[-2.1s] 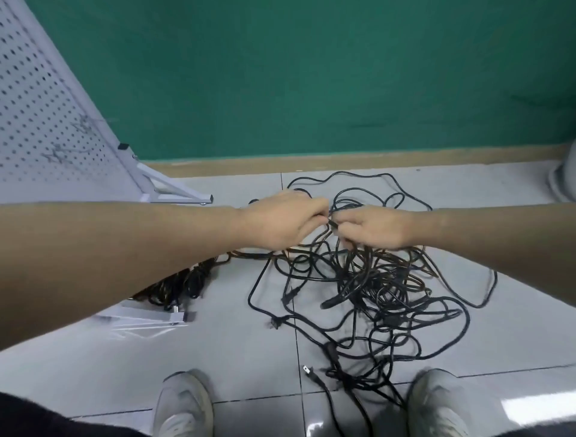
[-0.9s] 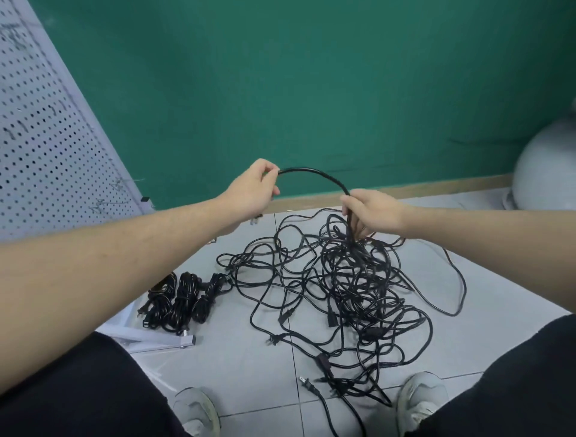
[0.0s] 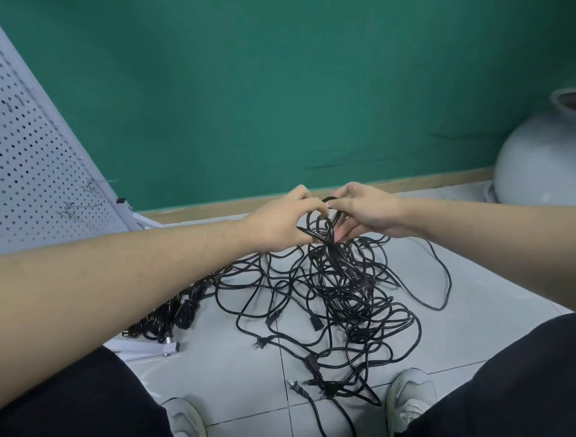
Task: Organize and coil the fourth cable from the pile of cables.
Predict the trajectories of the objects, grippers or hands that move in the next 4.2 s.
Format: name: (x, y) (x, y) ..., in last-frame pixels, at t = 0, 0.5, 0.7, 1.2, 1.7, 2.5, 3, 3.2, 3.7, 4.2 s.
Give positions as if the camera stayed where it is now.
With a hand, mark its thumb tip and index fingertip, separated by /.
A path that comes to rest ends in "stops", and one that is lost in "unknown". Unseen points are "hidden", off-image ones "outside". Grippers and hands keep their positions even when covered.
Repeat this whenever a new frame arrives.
black power cable: (329, 221) (326, 227) (323, 223) (318, 208) (318, 157) (310, 175) (328, 188) (329, 205) (285, 173) (255, 228)
left hand: (319, 241)/(326, 218) (320, 221)/(318, 227) (315, 217)/(307, 225) (302, 203)/(299, 216) (312, 199)/(316, 221) (271, 189)/(264, 207) (320, 233)/(315, 225) (316, 215)/(314, 231) (261, 165)/(269, 182) (226, 253)/(234, 214)
right hand: (327, 202)/(330, 205) (314, 215)/(308, 228) (325, 217)/(315, 231) (323, 210)/(325, 207) (336, 153)/(335, 164) (330, 189)/(331, 191) (309, 156)/(302, 159) (300, 152)/(292, 165) (287, 205)/(292, 221) (276, 200)/(271, 214)

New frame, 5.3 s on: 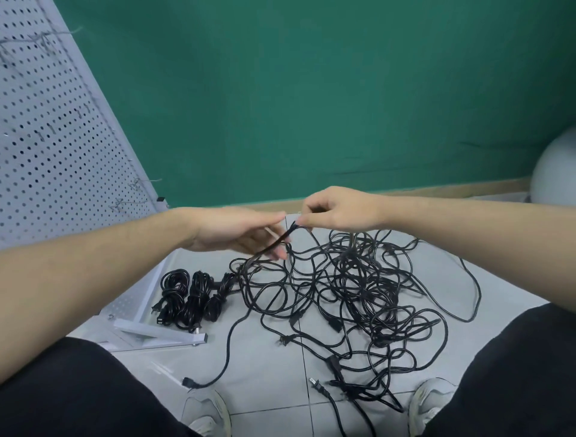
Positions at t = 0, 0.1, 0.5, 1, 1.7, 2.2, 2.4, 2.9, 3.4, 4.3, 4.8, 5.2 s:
black power cable: (284, 236) (291, 226) (295, 194) (294, 195) (294, 231) (317, 206) (332, 200) (300, 230) (331, 195) (314, 203) (292, 228) (300, 226)
left hand: (284, 220)/(286, 248) (297, 212)/(294, 238) (262, 190)/(239, 195) (293, 188)/(289, 214) (260, 228)/(233, 239) (321, 198)/(307, 215) (331, 186)/(296, 198) (272, 239)/(250, 247) (332, 191)/(313, 210) (317, 191)/(315, 208) (358, 194)/(322, 202) (311, 226)/(273, 224)
right hand: (296, 219)/(314, 228) (290, 217)/(307, 228) (339, 215)/(342, 237) (298, 198)/(309, 219) (348, 203)/(362, 214) (316, 213)/(336, 225) (339, 256)/(350, 260) (346, 213)/(352, 221) (321, 203)/(329, 221) (350, 184)/(359, 202) (354, 267)/(368, 268) (380, 214)/(379, 225)

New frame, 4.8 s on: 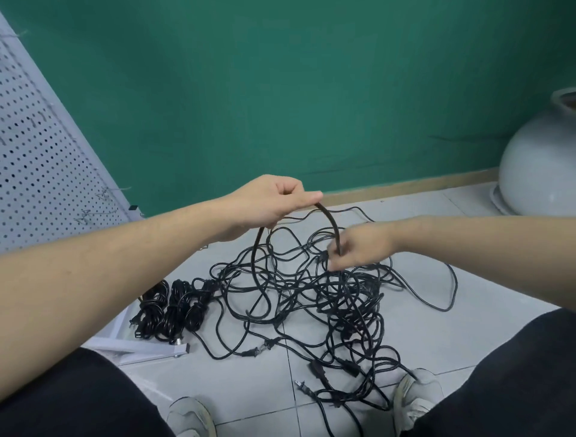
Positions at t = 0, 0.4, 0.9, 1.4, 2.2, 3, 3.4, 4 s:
black power cable: (261, 232) (271, 229) (281, 179) (257, 242) (275, 208) (289, 181) (291, 182) (305, 193)
left hand: (323, 195)/(287, 205) (278, 230)/(240, 230) (288, 174)/(265, 194) (308, 207)/(303, 223) (243, 194)/(241, 214) (293, 183)/(289, 209) (303, 182)/(307, 202) (320, 211)/(313, 199)
right hand: (328, 267)/(342, 267) (351, 212)/(351, 224) (330, 241)/(336, 256) (304, 210)/(309, 205) (348, 188)/(341, 201) (301, 168)/(312, 184) (301, 149)/(319, 160) (320, 140)/(310, 158)

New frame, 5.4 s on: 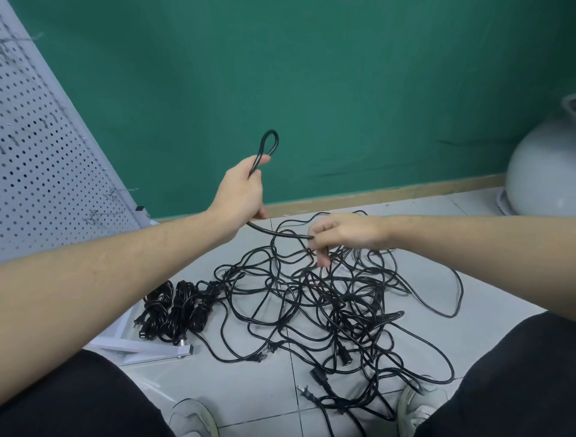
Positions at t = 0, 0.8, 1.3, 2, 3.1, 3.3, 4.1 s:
black power cable: (256, 221) (295, 187) (300, 198) (306, 198) (252, 181) (263, 186) (297, 194)
left hand: (250, 173)/(265, 157) (294, 202)/(297, 207) (306, 222)/(312, 224) (327, 210)/(343, 214) (287, 178)/(268, 192) (304, 190)/(279, 203) (307, 197)/(301, 226)
right hand: (308, 246)/(320, 253) (322, 164)/(319, 167) (319, 165)/(319, 181) (319, 150)/(318, 173) (316, 228)/(328, 236) (309, 200)/(309, 210) (313, 159)/(308, 164)

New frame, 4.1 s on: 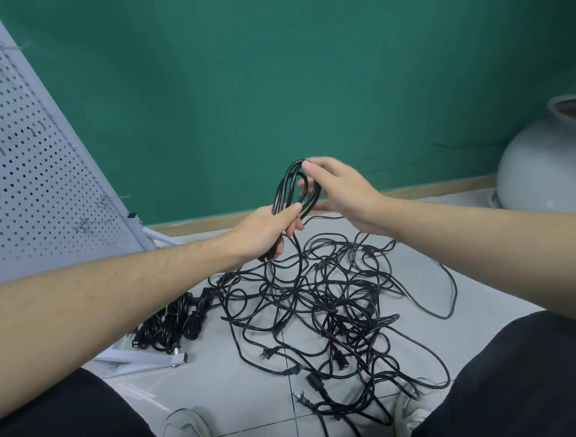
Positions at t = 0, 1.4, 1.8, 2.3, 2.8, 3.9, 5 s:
black power cable: (288, 200) (251, 174) (238, 186) (269, 194) (275, 214) (289, 190) (274, 215)
left hand: (298, 203)/(292, 232) (267, 160)/(272, 180) (249, 184)/(252, 197) (285, 184)/(282, 219) (288, 221)/(282, 242) (308, 184)/(318, 210) (305, 224)/(287, 243)
right hand: (303, 164)/(298, 170) (275, 247)/(286, 251) (283, 254)/(300, 257) (283, 196)/(320, 200) (291, 186)/(308, 186) (310, 167)/(286, 192) (280, 239)/(297, 231)

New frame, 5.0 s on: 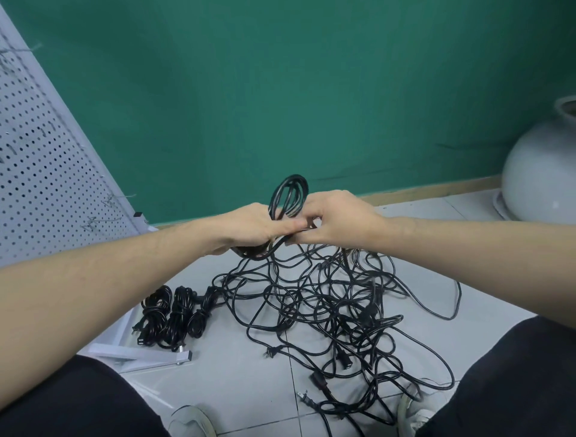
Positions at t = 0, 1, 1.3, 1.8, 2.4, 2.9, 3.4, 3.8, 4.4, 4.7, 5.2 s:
black power cable: (279, 214) (273, 196) (264, 198) (282, 205) (298, 203) (276, 171) (263, 193) (269, 220) (285, 244) (293, 256) (308, 222)
left hand: (310, 223)/(292, 242) (281, 219)/(291, 220) (276, 218)/(274, 228) (281, 226)/(291, 234) (305, 230)/(311, 232) (280, 195)/(284, 193) (271, 211)/(269, 203) (273, 228)/(283, 224) (301, 265)/(276, 264) (278, 279)/(272, 265) (308, 249)/(310, 244)
right hand: (285, 238)/(302, 231) (299, 220)/(305, 221) (302, 185)/(302, 195) (305, 161)/(314, 178) (316, 145)/(304, 169) (293, 248)/(277, 248) (293, 240)/(293, 237) (306, 231)/(290, 228) (299, 223)/(315, 215) (296, 207)/(305, 203) (324, 210)/(340, 222)

